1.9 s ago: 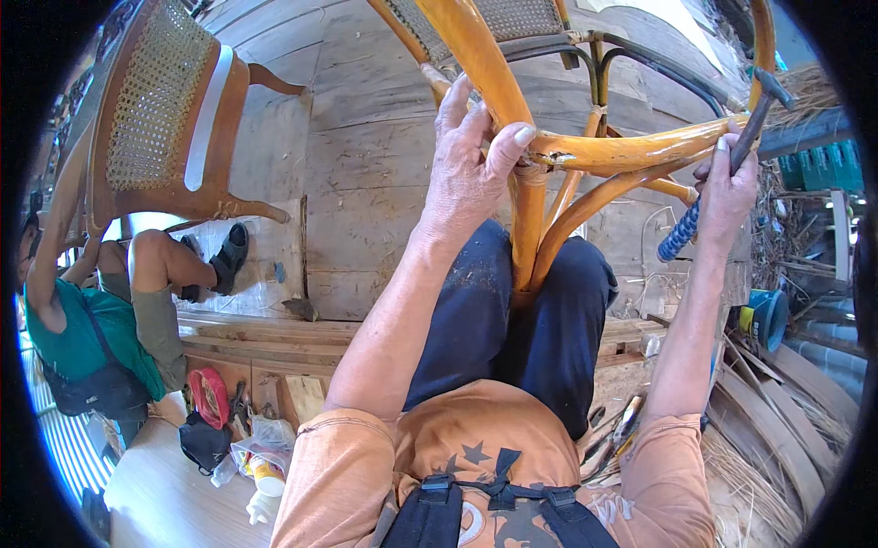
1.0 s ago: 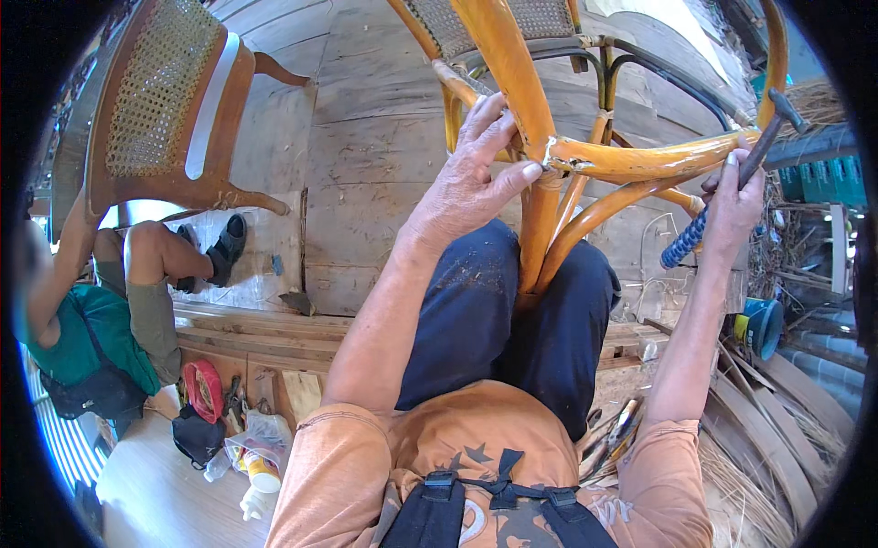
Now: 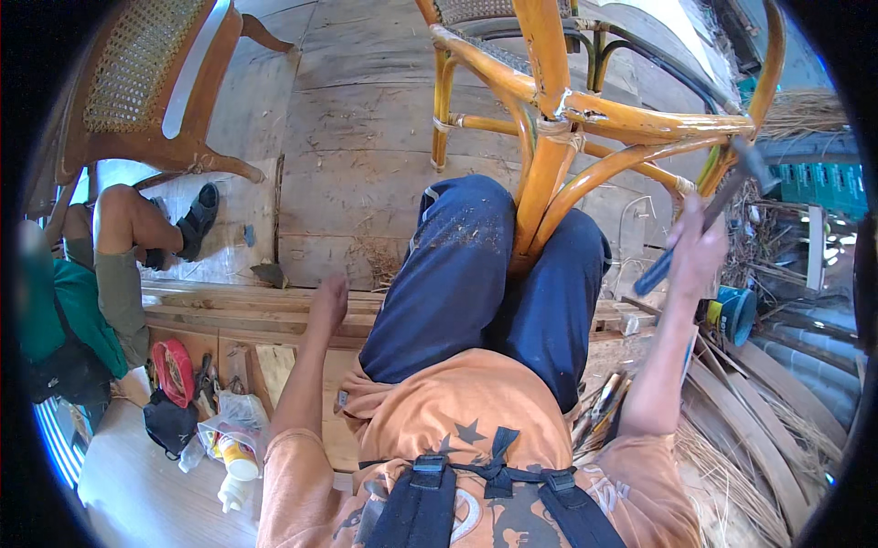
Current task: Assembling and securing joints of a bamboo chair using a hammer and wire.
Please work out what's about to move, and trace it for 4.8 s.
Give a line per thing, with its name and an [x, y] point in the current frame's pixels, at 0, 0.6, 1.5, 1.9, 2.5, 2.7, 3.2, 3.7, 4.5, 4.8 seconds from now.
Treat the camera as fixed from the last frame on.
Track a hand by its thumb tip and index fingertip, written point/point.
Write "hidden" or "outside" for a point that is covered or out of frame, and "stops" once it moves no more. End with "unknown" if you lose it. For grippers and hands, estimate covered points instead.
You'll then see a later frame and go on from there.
orange bamboo chair frame: [601, 112] [601, 112] [618, 103] [607, 103] [603, 101] [596, 97] [542, 102] [542, 102] [542, 79] [529, 44]
hammer with blue grip: [705, 219] hidden hidden hidden hidden hidden hidden hidden [588, 398] [588, 398]
left hand: [349, 284]/[343, 280] [472, 120]/[505, 118] [480, 109]/[535, 117] [479, 109]/[531, 116] [484, 107]/[533, 116] [464, 108]/[515, 116] [358, 286]/[351, 274] [352, 330]/[353, 314] outside unknown
right hand: [690, 199]/[683, 218] [597, 373]/[607, 368] [587, 180]/[617, 141] [568, 120]/[630, 90] [571, 120]/[623, 90] [594, 127]/[628, 95] [597, 292]/[606, 290] [571, 327]/[575, 322] [732, 155]/[755, 162] [714, 124]/[727, 126]

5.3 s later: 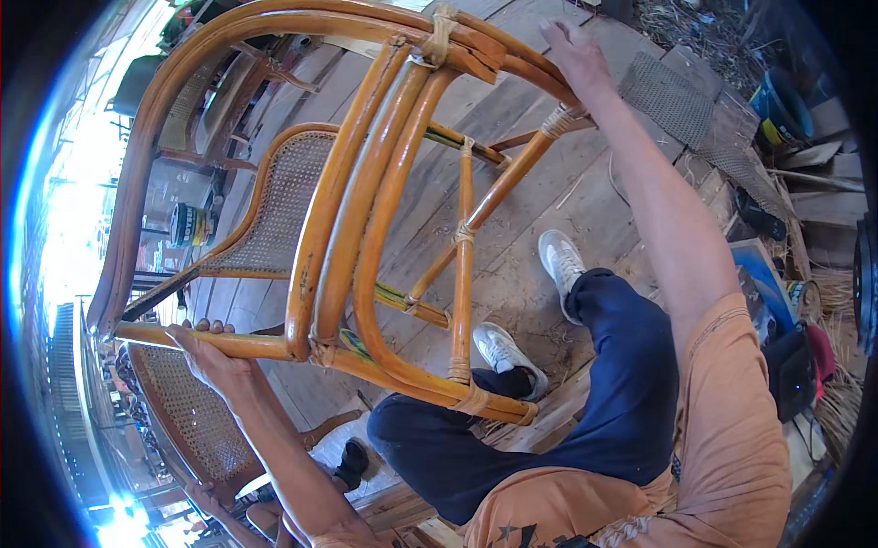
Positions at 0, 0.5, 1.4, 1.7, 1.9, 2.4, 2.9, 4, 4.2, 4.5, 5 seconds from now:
orange bamboo chair frame: [343, 212] [360, 162] [441, 156] [422, 185] [433, 186] [404, 159] [397, 165] [479, 187] [473, 200] [470, 202] [466, 195]
left hand: [168, 330]/[186, 329] [141, 194]/[154, 211] [152, 81]/[150, 93] [136, 166]/[130, 151] [126, 162]/[123, 145] [248, 9]/[221, 41] [537, 104]/[501, 79] [329, 194]/[325, 163] [346, 160]/[323, 167] [352, 155]/[335, 161] [339, 288]/[331, 275]
right hand: [527, 33]/[531, 38] [603, 111]/[588, 116] [705, 106]/[674, 77] [765, 235]/[694, 149] [801, 249]/[719, 195] [687, 174]/[651, 152] [658, 138]/[652, 131] [582, 166]/[567, 156] [554, 187]/[540, 182] [537, 228]/[527, 224] [521, 305]/[511, 290]

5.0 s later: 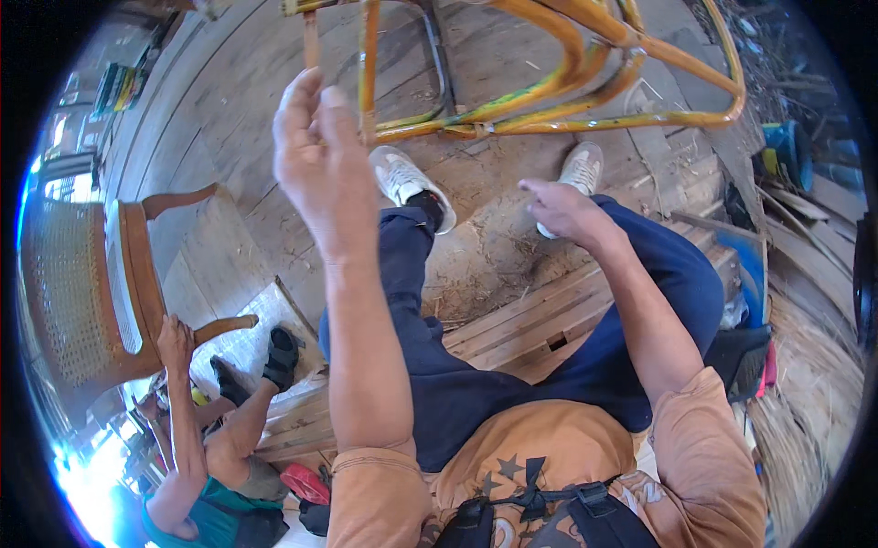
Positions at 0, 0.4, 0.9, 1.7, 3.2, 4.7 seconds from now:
left hand: [333, 98]/[319, 81] [275, 118]/[269, 103] [328, 169]/[321, 156] [418, 173]/[405, 155] [419, 230]/[409, 208] [426, 240]/[416, 214]
right hand: [536, 199]/[524, 178] [556, 390]/[538, 363] [684, 317]/[681, 320] [688, 310]/[687, 313] [486, 146]/[488, 147] [483, 142]/[483, 147]

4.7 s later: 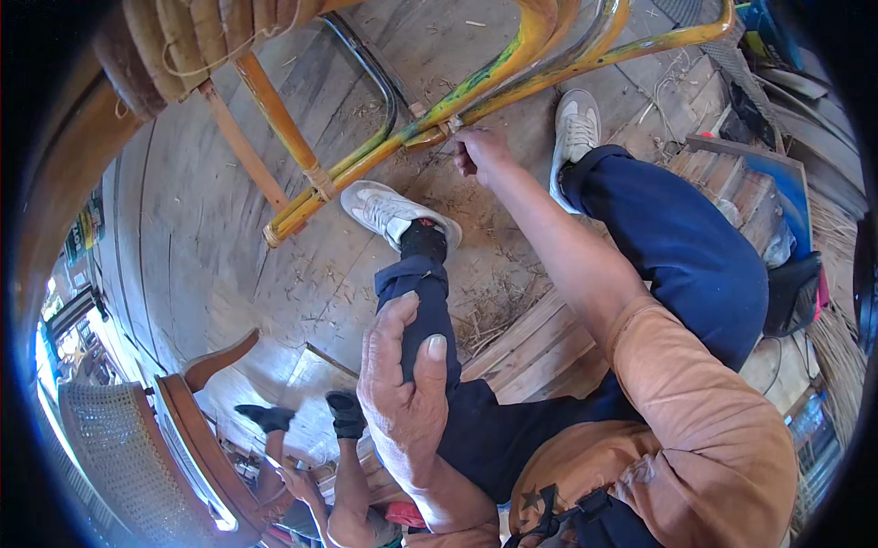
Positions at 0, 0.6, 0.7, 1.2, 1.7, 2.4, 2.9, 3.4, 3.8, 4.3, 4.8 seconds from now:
left hand: [434, 339]/[409, 307] [441, 340]/[414, 306] [441, 340]/[414, 305] [443, 342]/[418, 307] [446, 345]/[420, 308] [444, 348]/[419, 308] [449, 347]/[421, 307] [454, 349]/[424, 306] [472, 354]/[437, 309] [470, 361]/[436, 317] [468, 360]/[432, 316]
right hand: [455, 135]/[458, 142] [460, 129]/[459, 139] [460, 129]/[457, 139] [468, 142]/[463, 148] [470, 140]/[467, 148] [466, 137]/[467, 148] [467, 134]/[467, 145] [469, 135]/[471, 135] [467, 142]/[472, 138] [465, 147]/[472, 144] [470, 145]/[478, 142]

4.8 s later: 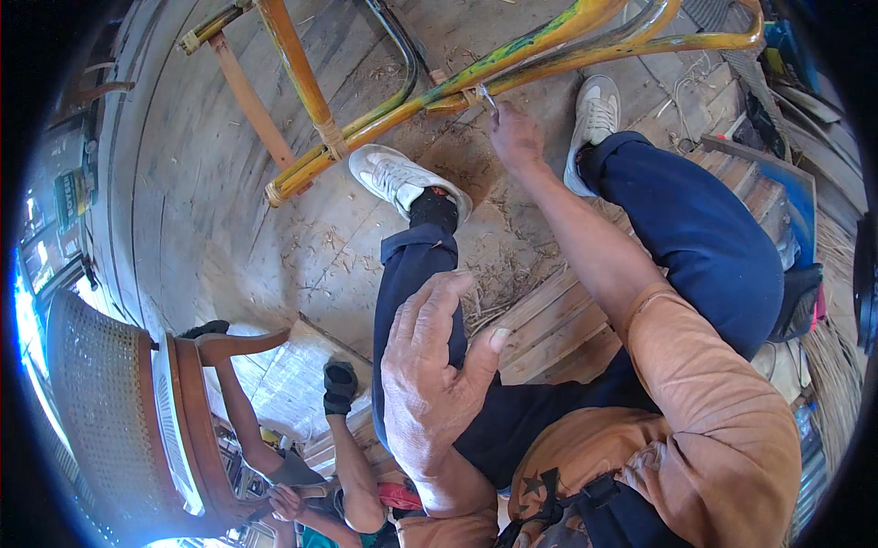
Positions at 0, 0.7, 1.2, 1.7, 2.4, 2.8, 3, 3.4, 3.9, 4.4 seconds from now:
short pale rattan binding strip: [488, 100] [484, 95] [516, 142] [524, 178] [529, 192] [528, 197] [533, 199] [544, 203] hidden hidden
left hand: [497, 331]/[463, 281] [500, 329]/[464, 281] [502, 330]/[468, 283] [514, 311]/[482, 266] [502, 264]/[473, 233] [535, 254]/[505, 224] [591, 251]/[569, 222] [539, 268]/[517, 256] [565, 285]/[540, 247] [505, 276]/[497, 262]
right hand: [491, 117]/[499, 116] [489, 111]/[495, 110] [521, 147]/[520, 145] [527, 188]/[530, 188] [529, 195]/[535, 195] [532, 200]/[542, 204] [534, 197]/[542, 198] [551, 230]/[554, 223] [589, 183]/[546, 205] [599, 260]/[631, 197]

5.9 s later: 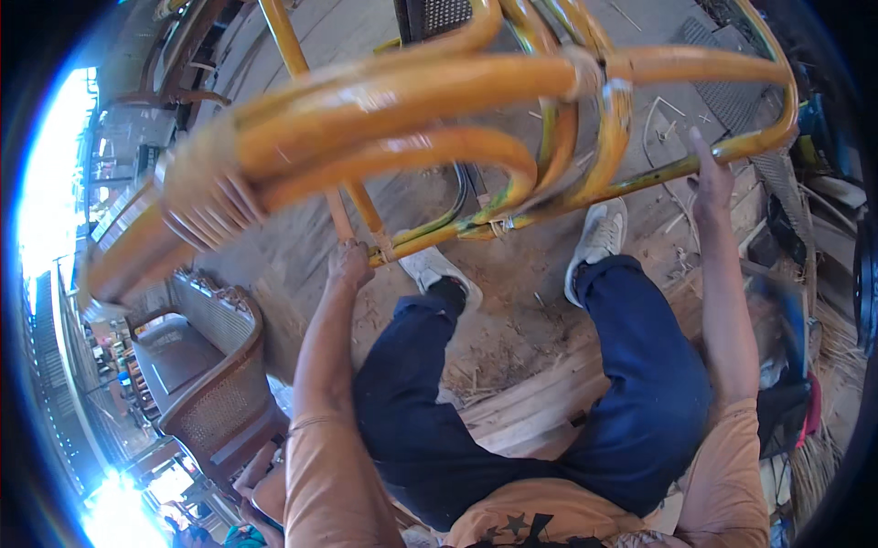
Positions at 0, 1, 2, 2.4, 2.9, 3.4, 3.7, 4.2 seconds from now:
orange bamboo chair frame: [494, 123] [484, 209] [516, 226] [515, 227] [512, 229] [482, 187] [465, 149] [477, 187]
left hand: [368, 268]/[361, 252] [361, 332]/[337, 303] [368, 328]/[343, 304] [369, 328]/[344, 301] [368, 329]/[340, 303] [347, 324]/[336, 306] [364, 315]/[356, 294] [412, 337]/[395, 312]
right hand: [695, 133]/[698, 137] [766, 62]/[760, 61] [564, 224]/[566, 192] [563, 217]/[569, 199] [565, 222]/[564, 198] [749, 265]/[745, 247] [736, 387]/[740, 378] [689, 408]/[693, 401]

